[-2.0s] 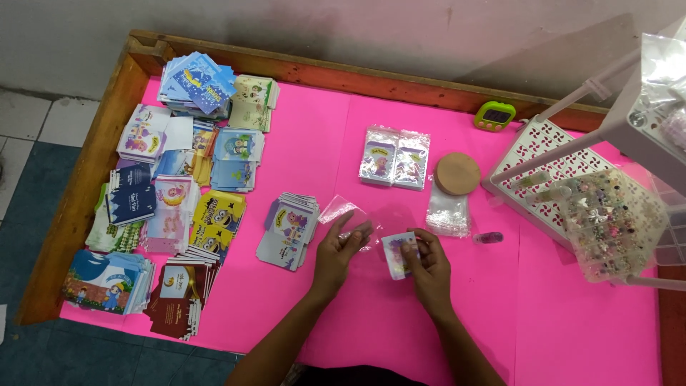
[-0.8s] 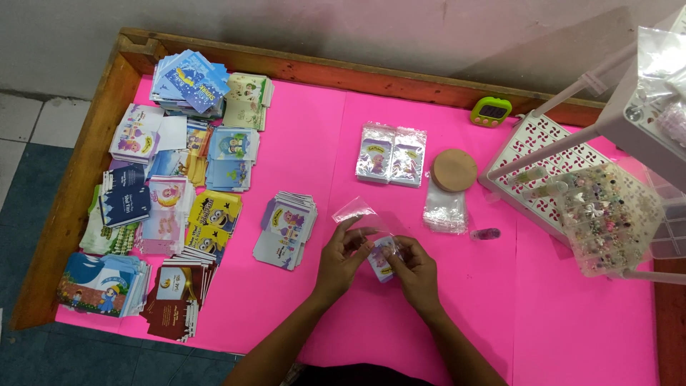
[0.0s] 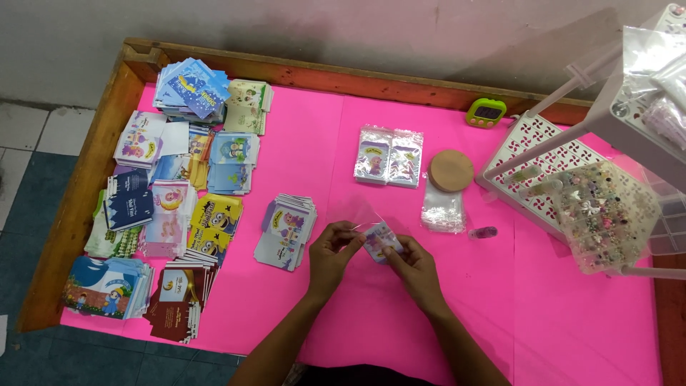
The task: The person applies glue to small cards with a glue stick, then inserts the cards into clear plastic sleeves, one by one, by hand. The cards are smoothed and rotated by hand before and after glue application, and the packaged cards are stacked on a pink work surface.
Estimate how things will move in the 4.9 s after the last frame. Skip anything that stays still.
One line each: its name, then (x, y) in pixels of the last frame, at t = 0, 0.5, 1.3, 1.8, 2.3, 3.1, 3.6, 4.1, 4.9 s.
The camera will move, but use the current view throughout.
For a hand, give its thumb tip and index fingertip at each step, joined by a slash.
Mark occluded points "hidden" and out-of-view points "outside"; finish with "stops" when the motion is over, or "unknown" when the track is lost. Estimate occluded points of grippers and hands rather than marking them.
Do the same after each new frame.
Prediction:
clear plastic sleeve: (369, 224) (369, 226) (371, 226) (372, 220) (372, 222) (375, 229) (375, 233) (379, 236) (381, 237)
left hand: (365, 238)/(356, 227) (368, 240)/(363, 222) (362, 236)/(363, 231) (370, 240)/(369, 233) (374, 244)/(369, 233) (368, 240)/(368, 239) (368, 241)/(365, 237) (372, 242)/(369, 234) (366, 241)/(363, 239)
right hand: (384, 251)/(384, 240) (389, 245)/(387, 240) (388, 246)/(387, 240) (395, 247)/(397, 235) (394, 245)/(395, 235) (388, 245)/(391, 235) (386, 248)/(390, 239) (389, 248)/(393, 239) (390, 250)/(393, 252)

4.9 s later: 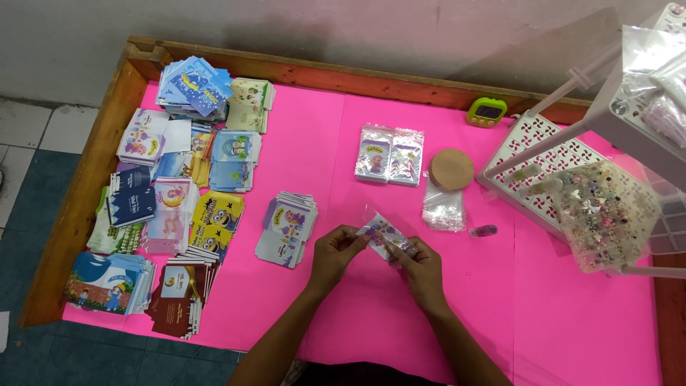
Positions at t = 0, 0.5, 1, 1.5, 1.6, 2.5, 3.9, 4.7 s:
folded purple cartoon card: (383, 238) (381, 236) (380, 233) (379, 233) (378, 232) (372, 246) (373, 247) (367, 260)
clear plastic sleeve: (383, 236) (384, 237) (385, 238) (385, 239) (384, 238) (381, 250) (383, 249) (366, 251)
right hand: (391, 249)/(394, 251) (388, 246)/(390, 240) (389, 247)/(394, 250) (388, 247)/(393, 246) (390, 248)/(393, 245) (382, 256)/(386, 255) (381, 250)/(390, 252) (378, 255)/(376, 247)

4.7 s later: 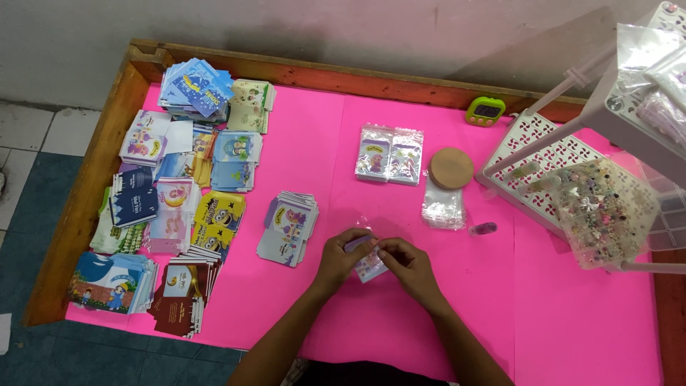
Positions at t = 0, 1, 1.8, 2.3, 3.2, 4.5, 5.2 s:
folded purple cartoon card: (367, 259) (380, 231) (386, 239) (368, 263) (358, 252) (420, 171) (405, 160)
clear plastic sleeve: (366, 251) (379, 222) (387, 230) (368, 256) (357, 245) (421, 167) (406, 154)
left hand: (377, 245)/(375, 236) (376, 243)/(372, 246) (381, 251)/(377, 251) (382, 252)/(378, 248) (370, 236)/(363, 233) (372, 240)/(374, 225) (376, 251)/(380, 238)
right hand: (378, 255)/(375, 247) (380, 251)/(383, 245) (403, 239)/(392, 240) (385, 255)/(379, 263) (369, 263)/(368, 260) (419, 195)/(435, 184) (408, 181)/(423, 172)

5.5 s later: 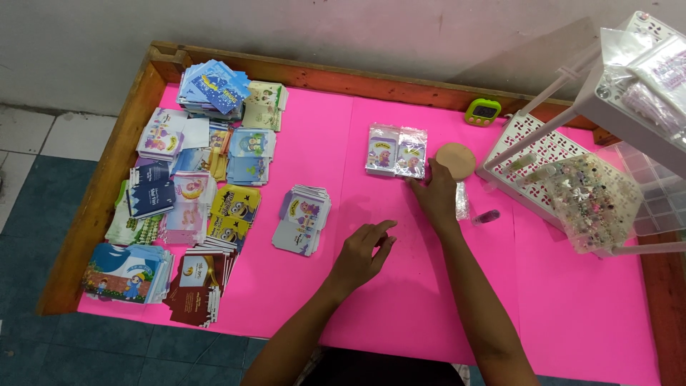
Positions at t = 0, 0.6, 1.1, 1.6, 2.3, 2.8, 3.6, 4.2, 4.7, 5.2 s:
unfolded cartoon card with white back: (300, 224) (300, 224) (301, 219) (302, 223) (373, 237) (389, 252) (389, 259) (392, 256) (394, 213) (387, 212)
left hand: (390, 235)/(395, 223) (385, 233)/(389, 221) (334, 220)/(317, 210) (318, 216)/(312, 219) (386, 230)/(371, 234) (389, 237)/(384, 237) (383, 240)/(385, 241) (392, 238)/(387, 213) (390, 226)/(388, 207) (384, 238)/(389, 219)
right hand: (407, 181)/(428, 162) (414, 181)/(425, 167) (401, 251)/(401, 248) (402, 256)/(401, 253) (418, 244)/(418, 240) (405, 230)/(401, 233) (403, 252)/(404, 253) (404, 246)/(401, 244) (411, 227)/(412, 229) (475, 217)/(520, 213)

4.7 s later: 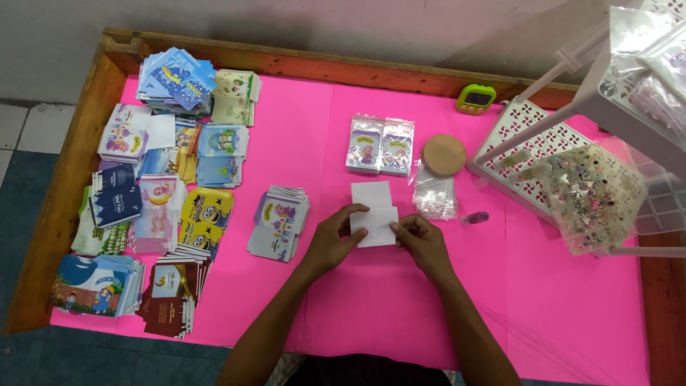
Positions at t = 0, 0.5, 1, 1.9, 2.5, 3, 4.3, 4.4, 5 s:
unfolded cartoon card with white back: (374, 214) (365, 215) (374, 238) stops
purple glue stick: (475, 218) (475, 218) (439, 239) (407, 256) (403, 244) (378, 276) (400, 242) (404, 249) (399, 265)
left hand: (368, 231)/(367, 209) (364, 242)/(368, 221) (367, 246)/(368, 235) (364, 248)/(366, 226) stops
right hand: (393, 227)/(394, 229) (459, 219)/(507, 215) (420, 236)/(434, 236) (397, 252)/(402, 251) (395, 244)/(401, 239) (369, 276)/(370, 272) (394, 244)/(398, 236) (394, 247)/(399, 244) (389, 263)/(393, 261)

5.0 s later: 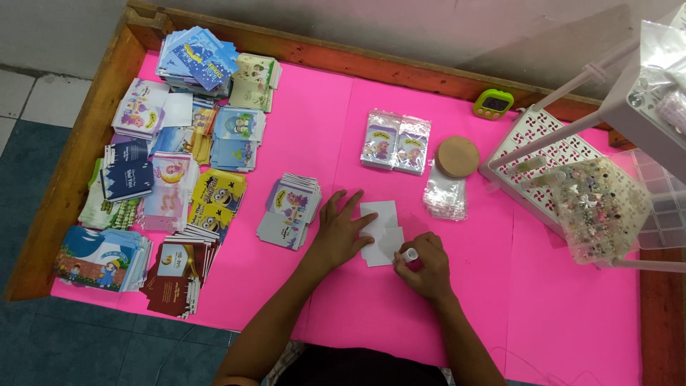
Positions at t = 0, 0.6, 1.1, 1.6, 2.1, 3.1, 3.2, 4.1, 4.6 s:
purple glue stick: (406, 256) (414, 244) (412, 235) (407, 254) (405, 255) (391, 260) (382, 263) (414, 240) (413, 235)
right hand: (397, 254)/(400, 252) (403, 240)/(410, 237) (405, 235)/(411, 227) (396, 252)/(401, 250) (394, 253)/(399, 251) (380, 260)/(384, 258) (372, 264)/(374, 260) (405, 236)/(410, 236) (405, 233)/(411, 229)

